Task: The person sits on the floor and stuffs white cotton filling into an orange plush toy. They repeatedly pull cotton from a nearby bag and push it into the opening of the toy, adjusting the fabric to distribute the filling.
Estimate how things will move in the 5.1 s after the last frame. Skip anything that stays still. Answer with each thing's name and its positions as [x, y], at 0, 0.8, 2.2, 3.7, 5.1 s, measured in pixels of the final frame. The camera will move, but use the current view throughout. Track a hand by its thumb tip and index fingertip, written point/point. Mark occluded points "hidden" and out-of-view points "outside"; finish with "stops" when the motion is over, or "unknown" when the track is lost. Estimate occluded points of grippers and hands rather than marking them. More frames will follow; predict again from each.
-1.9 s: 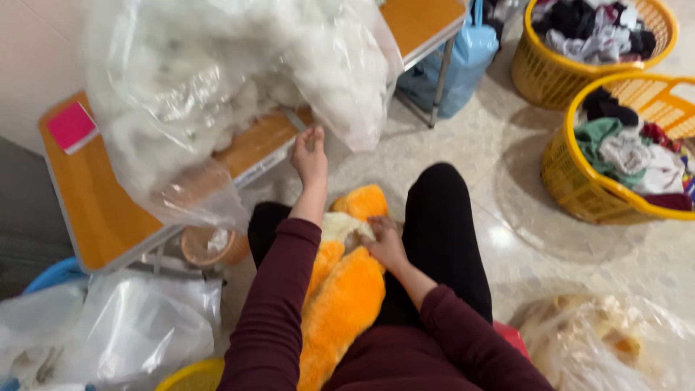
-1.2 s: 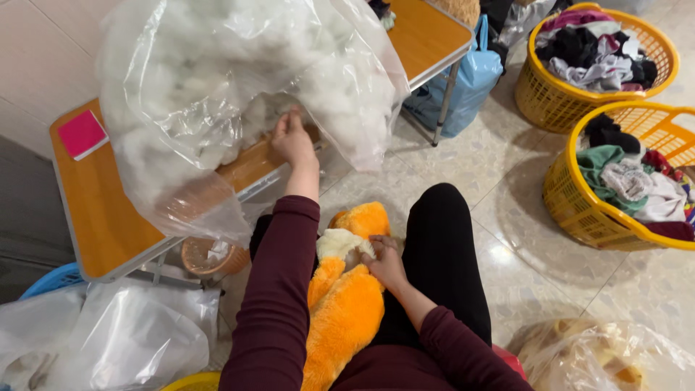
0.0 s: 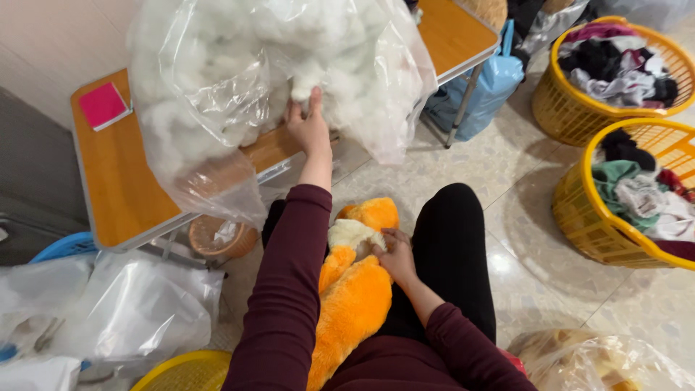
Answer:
orange plush toy: [354, 285] [351, 293] [354, 296] [359, 291] [365, 276]
white cotton clump: [306, 85] [295, 149] [368, 249] hidden hidden
left hand: [317, 87]/[307, 94] [285, 154]/[284, 158] [353, 253]/[362, 240] [355, 248]/[355, 216] [366, 245]/[374, 220]

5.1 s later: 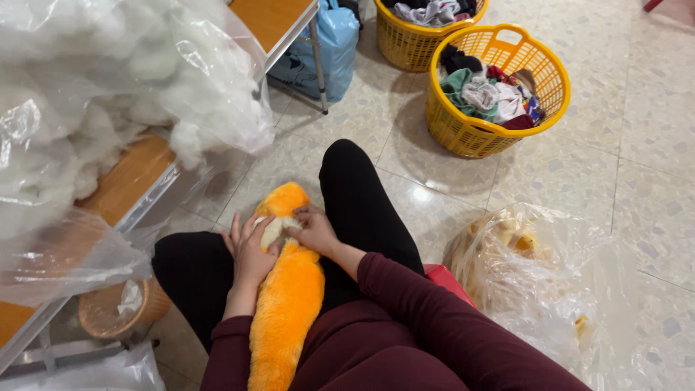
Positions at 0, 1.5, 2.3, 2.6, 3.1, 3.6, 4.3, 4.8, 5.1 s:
orange plush toy: [290, 274] [287, 286] [290, 284] [290, 283] [285, 288] [287, 290] [286, 283] [286, 286] [285, 296]
left hand: [277, 245]/[273, 217] [266, 249]/[254, 227] [278, 247]/[257, 219] [250, 236]/[240, 223] [249, 240]/[245, 242] [251, 239]/[247, 241] [255, 235]/[249, 234] [257, 229]/[248, 224] [210, 188]/[177, 178]
right hand: [288, 231]/[292, 222] [283, 239]/[285, 233] [282, 241]/[282, 236] [280, 241]/[283, 235] [283, 243]/[291, 236] [284, 246]/[290, 230] [283, 242]/[288, 228] [285, 241]/[291, 228] [288, 247]/[294, 233]

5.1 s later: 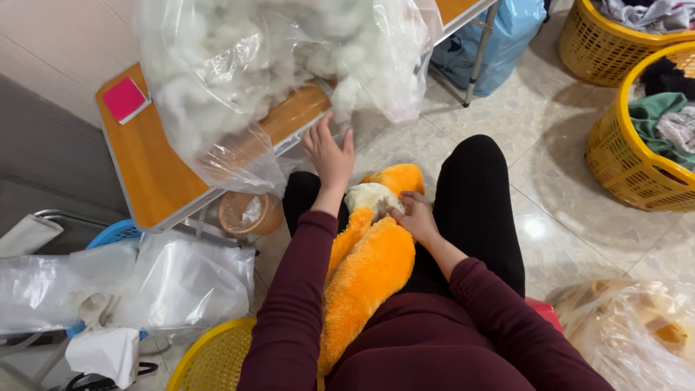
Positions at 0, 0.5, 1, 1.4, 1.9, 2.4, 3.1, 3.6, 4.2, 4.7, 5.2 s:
orange plush toy: [371, 252] [372, 250] [373, 251] [377, 257] [378, 257] [380, 251] [383, 249] [384, 247] [380, 243] [381, 238] [376, 239]
white cotton clump: [346, 98] [323, 82] [325, 122] [380, 203] [395, 206] hidden hidden hidden hidden hidden hidden
left hand: [352, 131]/[330, 113] [318, 98]/[309, 91] [321, 134]/[312, 127] [370, 205]/[361, 198] [389, 210]/[386, 207] [384, 211]/[371, 195] [392, 208]/[380, 173] [373, 202]/[370, 188] [380, 197]/[373, 178] [362, 181]/[359, 176] [351, 178]/[351, 172]
right hand: [391, 211]/[400, 201] [391, 208]/[401, 200] [393, 207]/[399, 198] [393, 210]/[398, 201] [396, 209]/[399, 198] [396, 203]/[404, 204] [398, 199]/[401, 197] [393, 204]/[397, 200] [394, 198]/[395, 196] [399, 196]/[400, 189] [392, 202]/[392, 187]

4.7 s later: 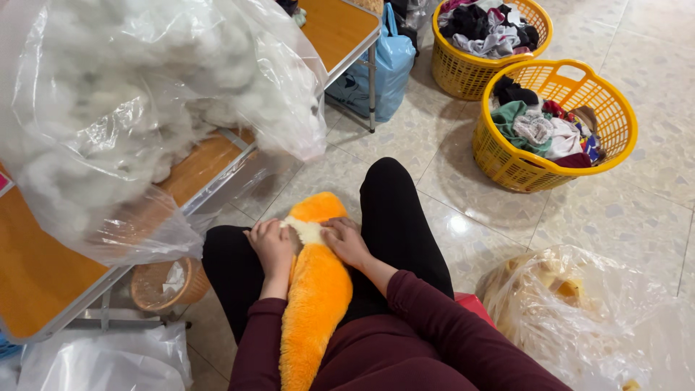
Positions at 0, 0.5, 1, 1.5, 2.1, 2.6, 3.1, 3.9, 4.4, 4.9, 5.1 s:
orange plush toy: [318, 278] [312, 280] [304, 280] [305, 272] [299, 279] [311, 290] stops
left hand: [285, 227]/[281, 223] [273, 227]/[271, 221] [253, 230]/[251, 223] [253, 228]/[247, 227] [254, 232]/[249, 229] [287, 232]/[281, 235] [289, 229]/[286, 232] [294, 229]/[289, 231] [290, 240]/[282, 233] [304, 243]/[292, 238] [296, 228]/[286, 224]
right hand: [324, 232]/[323, 225] [320, 239]/[317, 225] [327, 247]/[334, 222] [340, 212]/[337, 209] [334, 210]/[336, 194] [315, 244]/[318, 246] [314, 246]/[321, 249] [320, 239]/[328, 246] stops

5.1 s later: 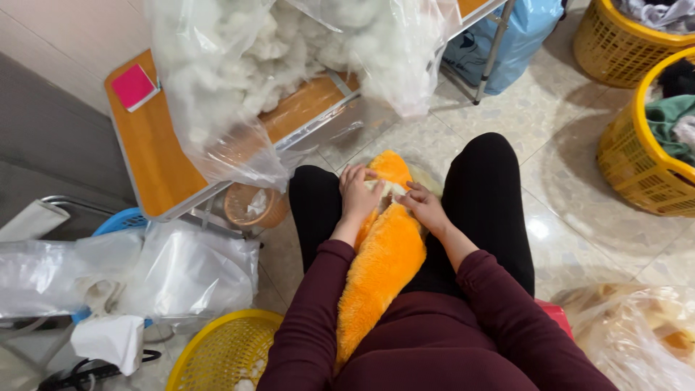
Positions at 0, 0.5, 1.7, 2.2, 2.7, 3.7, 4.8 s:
orange plush toy: [386, 244] [381, 246] [380, 246] [381, 229] stops
large white cotton clump: hidden hidden [370, 127] [376, 128] [360, 123] [306, 101] [315, 100]
left hand: [382, 181]/[373, 174] [382, 107]/[369, 85] [315, 114]/[317, 117] [363, 134]/[355, 131] [370, 126]/[339, 123] [320, 129]/[296, 108] [312, 119]/[298, 109]
right hand: [399, 199]/[407, 209] [400, 200]/[407, 210] [401, 178]/[401, 183] [383, 137]/[384, 136] [373, 139]/[376, 128] [331, 102]/[332, 74] [348, 131]/[352, 112]

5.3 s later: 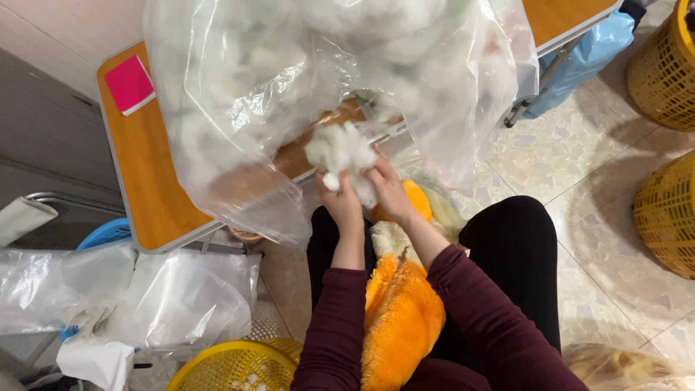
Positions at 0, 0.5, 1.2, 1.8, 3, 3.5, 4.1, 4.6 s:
orange plush toy: [402, 295] [402, 295] [402, 295] [400, 304] [405, 309] [406, 314] [406, 306] [405, 308]
large white cotton clump: [341, 153] [327, 154] [349, 162] [411, 211] [412, 255] hidden hidden hidden
left hand: [345, 169]/[327, 158] [339, 162]/[317, 160] [358, 180]/[337, 169] [407, 232]/[395, 209] [398, 262]/[403, 249] [406, 265]/[412, 226] [402, 220]/[405, 200] [414, 250]/[419, 231]
right hand: [367, 172]/[358, 163] [379, 176]/[371, 156] [410, 193]/[403, 180] [417, 252]/[432, 247] [429, 254]/[440, 248] [430, 256]/[440, 249] [428, 257]/[435, 250] [427, 254]/[433, 248]

